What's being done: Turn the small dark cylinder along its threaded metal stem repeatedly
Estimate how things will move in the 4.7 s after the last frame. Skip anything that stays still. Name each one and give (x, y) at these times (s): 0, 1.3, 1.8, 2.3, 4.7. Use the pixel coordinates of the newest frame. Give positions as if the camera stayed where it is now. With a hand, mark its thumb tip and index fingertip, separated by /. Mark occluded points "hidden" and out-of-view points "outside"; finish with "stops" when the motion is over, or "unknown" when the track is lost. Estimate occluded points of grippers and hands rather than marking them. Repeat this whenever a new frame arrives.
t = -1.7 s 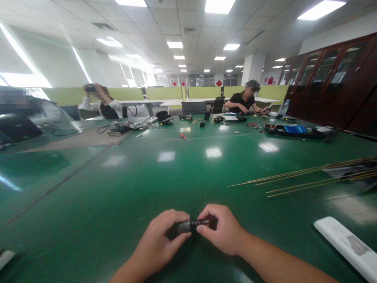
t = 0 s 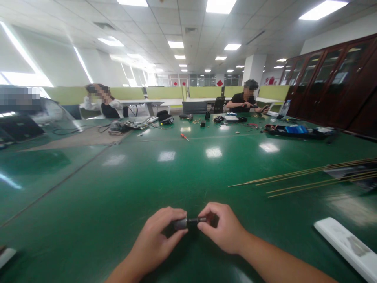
right hand: (201, 227)/(201, 224) (201, 225)/(201, 221) (201, 223)/(202, 221) (202, 223)/(202, 221) (200, 208)/(199, 224)

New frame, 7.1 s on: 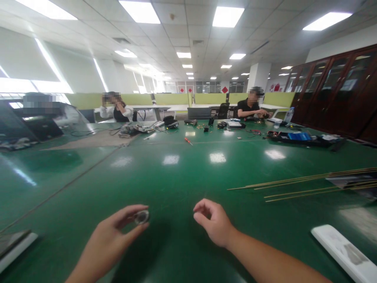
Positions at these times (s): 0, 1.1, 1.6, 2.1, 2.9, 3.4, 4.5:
small dark cylinder with threaded metal stem: hidden (192, 213) (191, 211) (193, 213) (193, 222) stops
right hand: (196, 214)/(195, 214) (201, 218)/(197, 207) (198, 219)/(194, 211) (196, 217)/(196, 215) (197, 227)/(198, 224) stops

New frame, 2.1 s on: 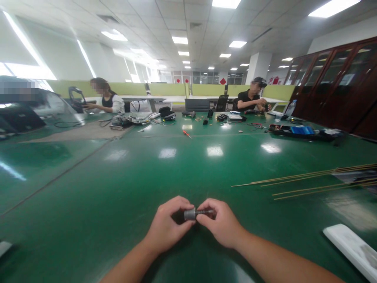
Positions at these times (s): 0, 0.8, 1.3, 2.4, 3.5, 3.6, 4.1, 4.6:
small dark cylinder with threaded metal stem: (196, 214) (196, 225) (195, 223) (193, 223) (192, 220) (192, 220) (191, 218) (191, 216)
left hand: (193, 218)/(193, 211) (192, 230)/(195, 222) (191, 227)/(193, 220) (188, 228)/(192, 218) (186, 225)/(191, 215) (186, 225)/(190, 215) (186, 224)/(189, 213) (185, 223)/(188, 213)
right hand: (198, 218)/(199, 216) (200, 230)/(202, 227) (200, 229)/(202, 225) (199, 229)/(204, 225) (200, 225)/(205, 222) (200, 225)/(205, 221) (201, 222)/(206, 221) (202, 220)/(208, 218)

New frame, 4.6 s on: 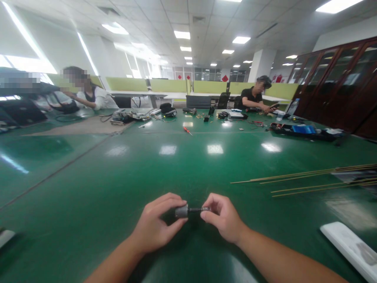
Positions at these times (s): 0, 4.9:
small dark cylinder with threaded metal stem: (189, 211) (127, 216)
left hand: (183, 217)/(186, 207) (147, 219)/(144, 207)
right hand: (201, 215)/(206, 213) (192, 222)/(188, 210)

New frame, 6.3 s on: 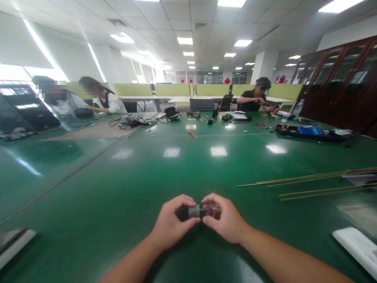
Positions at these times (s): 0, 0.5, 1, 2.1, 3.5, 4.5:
right hand: (205, 220)/(202, 206) (204, 211)/(204, 218) (204, 216)/(205, 215) (206, 216)/(207, 216) (207, 216)/(207, 215) (208, 214)/(208, 213)

